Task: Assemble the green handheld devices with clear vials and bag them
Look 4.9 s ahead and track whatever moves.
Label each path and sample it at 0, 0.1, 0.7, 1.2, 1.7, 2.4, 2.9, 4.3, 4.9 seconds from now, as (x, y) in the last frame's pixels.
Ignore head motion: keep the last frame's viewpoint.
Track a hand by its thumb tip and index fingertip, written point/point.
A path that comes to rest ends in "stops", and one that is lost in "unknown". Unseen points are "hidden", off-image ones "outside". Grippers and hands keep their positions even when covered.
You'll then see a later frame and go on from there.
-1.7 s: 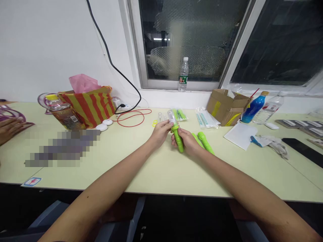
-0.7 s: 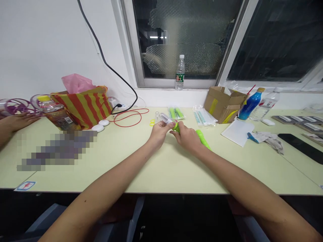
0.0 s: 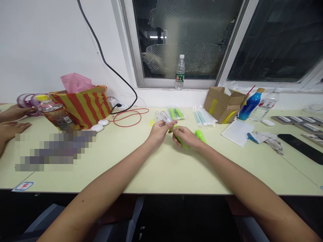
green handheld device with clear vial: (177, 133) (177, 131) (176, 134) (175, 141) (169, 142) (162, 136) (156, 130) (164, 111) (171, 112)
clear plastic packaging bag: (204, 116) (204, 116) (204, 116) (204, 116) (201, 116) (189, 111) (179, 121) (199, 155) (202, 154)
left hand: (175, 123)/(175, 122) (175, 123)/(172, 121) (174, 123)/(175, 123) (173, 122)/(177, 124) (171, 124)/(172, 128) (169, 121)/(167, 122) (162, 115)/(160, 109) (154, 93)/(156, 100) (162, 94)/(167, 97)
right hand: (174, 128)/(172, 135) (171, 131)/(174, 132) (168, 136)/(175, 137) (172, 134)/(170, 143) (201, 119)/(209, 115) (197, 120)/(201, 108) (189, 134)/(190, 117) (185, 134)/(173, 136) (188, 132)/(175, 133)

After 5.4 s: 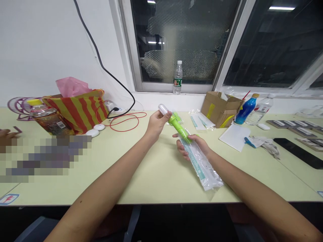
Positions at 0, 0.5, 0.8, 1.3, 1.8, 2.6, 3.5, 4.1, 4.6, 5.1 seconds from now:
green handheld device with clear vial: (176, 124) (182, 133) (184, 136) (186, 138) (186, 139) (189, 142) (191, 158) (173, 166) (175, 163) (173, 162)
clear plastic packaging bag: (200, 161) (200, 161) (199, 159) (199, 159) (199, 160) (201, 160) (194, 161) (174, 169) (176, 167) (174, 165)
left hand: (173, 111)/(170, 115) (180, 119)/(170, 110) (182, 122)/(173, 113) (182, 122)/(175, 114) (179, 118)/(175, 115) (183, 122)/(178, 119) (181, 128)/(182, 129) (175, 133)/(176, 132) (173, 136)/(175, 131) (171, 135)/(169, 128)
right hand: (187, 137)/(176, 136) (188, 135)/(175, 134) (189, 133)/(176, 133) (189, 133)/(177, 134) (186, 136)/(175, 135) (189, 133)/(177, 134) (183, 130)/(179, 138) (176, 133)/(177, 136) stops

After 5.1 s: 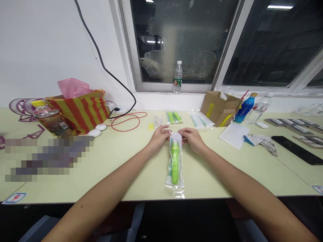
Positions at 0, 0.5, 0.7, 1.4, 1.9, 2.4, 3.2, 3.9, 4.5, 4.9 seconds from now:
green handheld device with clear vial: (175, 160) (175, 159) (176, 160) (177, 158) (178, 157) (179, 158) (182, 159) (182, 161) (181, 140) (176, 133)
clear plastic packaging bag: (175, 163) (176, 163) (177, 163) (178, 161) (179, 162) (180, 162) (184, 162) (184, 163) (183, 143) (177, 135)
left hand: (172, 135)/(170, 127) (173, 133)/(171, 130) (173, 134)/(172, 133) (173, 133)/(171, 132) (171, 135)/(172, 135) (177, 133)/(174, 134) (176, 132)/(172, 137) (176, 132)/(173, 139) (164, 123)/(162, 131) (159, 121)/(160, 127)
right hand: (179, 132)/(179, 134) (179, 132)/(178, 130) (179, 133)/(178, 131) (183, 134)/(180, 135) (183, 134)/(180, 135) (181, 133)/(185, 129) (180, 133)/(179, 134) (180, 133)/(176, 135) (182, 128)/(178, 136) (188, 139)/(184, 140)

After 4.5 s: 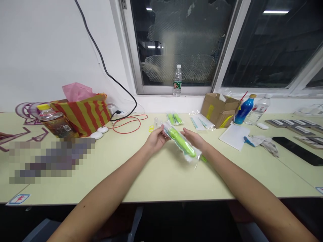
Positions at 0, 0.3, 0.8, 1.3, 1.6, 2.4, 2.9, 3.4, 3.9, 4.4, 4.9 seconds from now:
green handheld device with clear vial: (181, 141) (176, 134) (186, 117) (183, 118) stops
clear plastic packaging bag: (183, 144) (177, 136) (187, 118) (183, 119) stops
green handheld device: (203, 158) (203, 158) (203, 158) (203, 158) (203, 158) (197, 151) (190, 155) (187, 148) (186, 149) (185, 147) (183, 144)
small yellow ring: (151, 128) (151, 128) (151, 128) (151, 128) (151, 128) (150, 128) (161, 129) (170, 135) (174, 139) (176, 138) (175, 137)
left hand: (164, 125)/(162, 133) (160, 122)/(160, 129) (177, 138)/(176, 142) (177, 139)/(176, 141) (172, 136)/(172, 138) (151, 132)/(152, 132) (161, 131)/(162, 131) (172, 135)/(170, 136) (175, 137)/(174, 140) stops
right hand: (182, 129)/(178, 138) (188, 140)/(184, 141) (189, 118)/(192, 117) unknown

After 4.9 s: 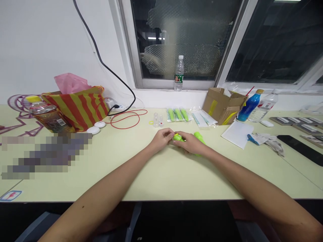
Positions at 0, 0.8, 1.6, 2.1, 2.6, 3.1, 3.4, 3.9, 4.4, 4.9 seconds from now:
green handheld device: (185, 143) (184, 142) (189, 144) (190, 145) (190, 144) (190, 144) (194, 145) (195, 141) (189, 142) (186, 143)
left hand: (177, 134)/(175, 137) (173, 131)/(172, 134) (175, 131)/(174, 135) (178, 132)/(178, 135) (178, 131)/(181, 135) (181, 133)/(182, 137) (181, 134)/(183, 138) (184, 136)/(184, 136) (179, 132)/(179, 129) (180, 131)/(180, 131)
right hand: (174, 142)/(173, 137) (172, 138)/(177, 141) (172, 134)/(180, 134) (172, 140)/(180, 137) (173, 142)/(182, 144) (176, 150)/(185, 145) (182, 151)/(188, 150) (188, 139)/(186, 140) (183, 129)/(181, 140) (183, 131)/(181, 133)

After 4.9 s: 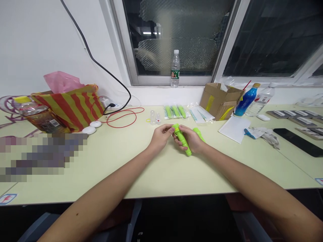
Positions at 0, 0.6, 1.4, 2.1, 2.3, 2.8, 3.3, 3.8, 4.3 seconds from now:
left hand: (177, 128)/(177, 128) (178, 130)/(177, 127) (179, 129)/(178, 131) (176, 128)/(176, 133) (177, 129)/(176, 130) (179, 131)/(179, 133) (179, 131)/(180, 134) (183, 134)/(183, 137) (164, 125)/(167, 121)
right hand: (179, 127)/(177, 130) (179, 124)/(181, 128) (177, 125)/(177, 133) (181, 121)/(177, 130) (179, 124)/(177, 131) (179, 130)/(177, 132) (180, 130)/(173, 129) (185, 129)/(171, 128) (183, 127)/(174, 127)

